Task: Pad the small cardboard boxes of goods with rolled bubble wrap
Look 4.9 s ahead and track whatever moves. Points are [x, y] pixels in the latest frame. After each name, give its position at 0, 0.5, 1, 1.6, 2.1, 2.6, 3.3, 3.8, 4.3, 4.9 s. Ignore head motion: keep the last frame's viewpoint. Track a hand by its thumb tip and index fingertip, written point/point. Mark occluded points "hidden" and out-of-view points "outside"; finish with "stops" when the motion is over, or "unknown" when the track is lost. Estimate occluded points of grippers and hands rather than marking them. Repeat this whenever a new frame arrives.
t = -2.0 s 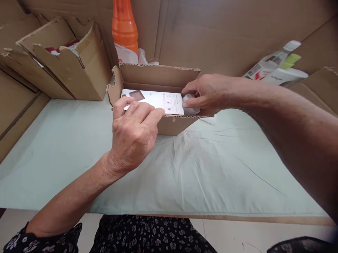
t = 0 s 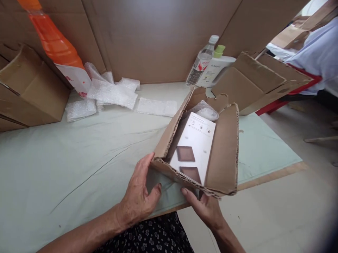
cardboard box with white product carton: [198, 145] [226, 149] [288, 145] [311, 127] [247, 133] stops
cardboard box with snack bags: [29, 91] [29, 91] [29, 91] [29, 91] [29, 91] [29, 91] [21, 86] [73, 148] [76, 162] [95, 110]
bubble wrap sheet: [157, 107] [157, 107] [157, 107] [157, 107] [157, 107] [157, 107] [157, 107] [157, 107] [157, 107] [153, 98]
left hand: [159, 185]/[156, 155] [206, 222]/[190, 173] [179, 192]/[180, 175] [171, 191]/[176, 184] [131, 176]/[137, 169] [114, 168]/[120, 159] [108, 162]/[113, 156] [1, 199]/outside [71, 185]/[66, 179] [87, 144]/[80, 142]

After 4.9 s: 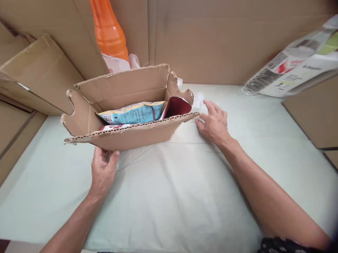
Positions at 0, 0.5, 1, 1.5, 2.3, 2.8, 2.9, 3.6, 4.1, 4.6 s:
cardboard box with snack bags: [132, 112] [127, 114] [124, 124] stops
bubble wrap sheet: [199, 104] [198, 155] [182, 212] [179, 206] [179, 197] [175, 192] [176, 195] [164, 210] [162, 200] [156, 229]
left hand: [119, 149]/[111, 144] [112, 149]/[104, 138] [156, 246]/[173, 233] [158, 244]/[177, 237] [163, 214]/[165, 194] [165, 215]/[168, 200] [170, 230]/[171, 211] [157, 229]/[167, 215] [150, 211]/[145, 187] [156, 227]/[147, 184]
right hand: [197, 119]/[194, 115] [198, 188]/[202, 193] [180, 187]/[172, 173] [205, 246]/[186, 238] [197, 221]/[193, 202] [187, 229]/[179, 223] [188, 226]/[178, 221] [183, 226]/[175, 219] [179, 210]/[173, 205] [176, 229]/[168, 229]

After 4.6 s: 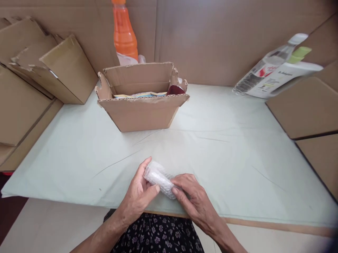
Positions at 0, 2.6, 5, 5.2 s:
cardboard box with snack bags: [143, 98] [149, 136] hidden hidden
left hand: [159, 181]/[151, 158] [110, 165]/[113, 157] [168, 161]/[173, 156] [168, 161]/[173, 156]

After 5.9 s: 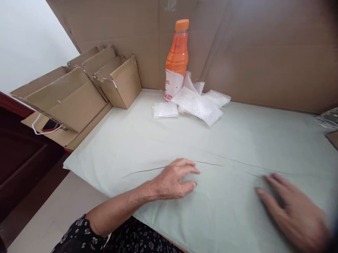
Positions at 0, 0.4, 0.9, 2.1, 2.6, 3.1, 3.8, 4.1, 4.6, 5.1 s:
cardboard box with purple-white tissue packs: [120, 83] [125, 83] [120, 96] [113, 138] [110, 136] [148, 126] [147, 125] stops
bubble wrap sheet: hidden hidden hidden [185, 94] [248, 141] [248, 141] [248, 141] [248, 141] [248, 141] [235, 150]
bubble wrap sheet: [198, 107] [198, 107] [198, 107] [198, 107] [198, 107] [198, 107] [242, 160] [230, 186] [217, 199] [210, 209]
left hand: [191, 181]/[199, 171] [116, 83]/[108, 70] [103, 102]/[101, 92] [108, 159]/[101, 154] [109, 160]/[104, 151] [140, 150]/[131, 141] [137, 155]/[124, 141] [172, 204]/[185, 191] [195, 227]/[207, 214] [190, 194]/[191, 196]

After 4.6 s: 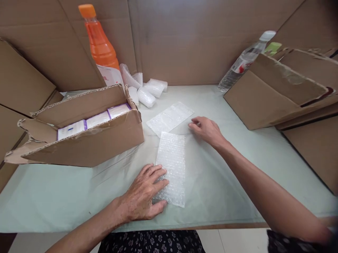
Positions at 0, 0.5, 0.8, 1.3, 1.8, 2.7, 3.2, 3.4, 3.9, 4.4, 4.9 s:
bubble wrap sheet: [170, 118] [171, 125] [180, 128] [180, 127] [180, 127] [187, 123] [182, 123] [184, 135] [181, 137] [182, 156] [173, 157]
bubble wrap sheet: [172, 169] [169, 180] [169, 191] [181, 198] [175, 151] [180, 138] [176, 137] [180, 151] [180, 150] [182, 160] [174, 159]
left hand: [162, 201]/[168, 185] [154, 176]/[155, 178] [153, 193]/[153, 187] [159, 184]/[174, 184] [165, 168]/[165, 158] [172, 126]/[166, 122] [161, 153]/[172, 140] [168, 158]/[177, 151] [172, 150]/[174, 139] [170, 157]/[175, 148] [167, 166]/[158, 146]
right hand: [190, 124]/[190, 123] [185, 115]/[182, 114] [188, 121]/[188, 111] [194, 151]/[181, 145] [183, 131]/[184, 119] [179, 151]/[176, 144] [183, 147]/[177, 146] [186, 156]/[181, 155] [186, 158]/[180, 154] [190, 165]/[186, 158] [182, 163]/[177, 157]

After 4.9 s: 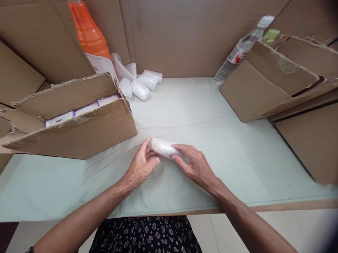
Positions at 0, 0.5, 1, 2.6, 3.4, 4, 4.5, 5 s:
cardboard box with purple-white tissue packs: [73, 121] [73, 121] [73, 121] [37, 123] [59, 121] stops
bubble wrap sheet: [164, 148] [160, 170] [150, 155] [64, 110] [89, 109] [86, 107] [81, 109] [47, 102]
bubble wrap sheet: [164, 148] [163, 172] [155, 157] [76, 112] [91, 115] [75, 120] [75, 118] [53, 115]
left hand: [158, 156]/[150, 138] [159, 172]/[155, 140] [152, 168]/[148, 142] [35, 157]/[40, 152] [80, 115]/[92, 110] [35, 112]/[46, 116] [59, 130]/[71, 129] [30, 122]/[40, 108]
right hand: [173, 153]/[169, 147] [160, 174]/[153, 160] [151, 157]/[151, 153] [49, 97]/[78, 99] [106, 97]/[106, 105] [120, 92]/[122, 99] [92, 88]/[97, 90] [54, 89]/[61, 96]

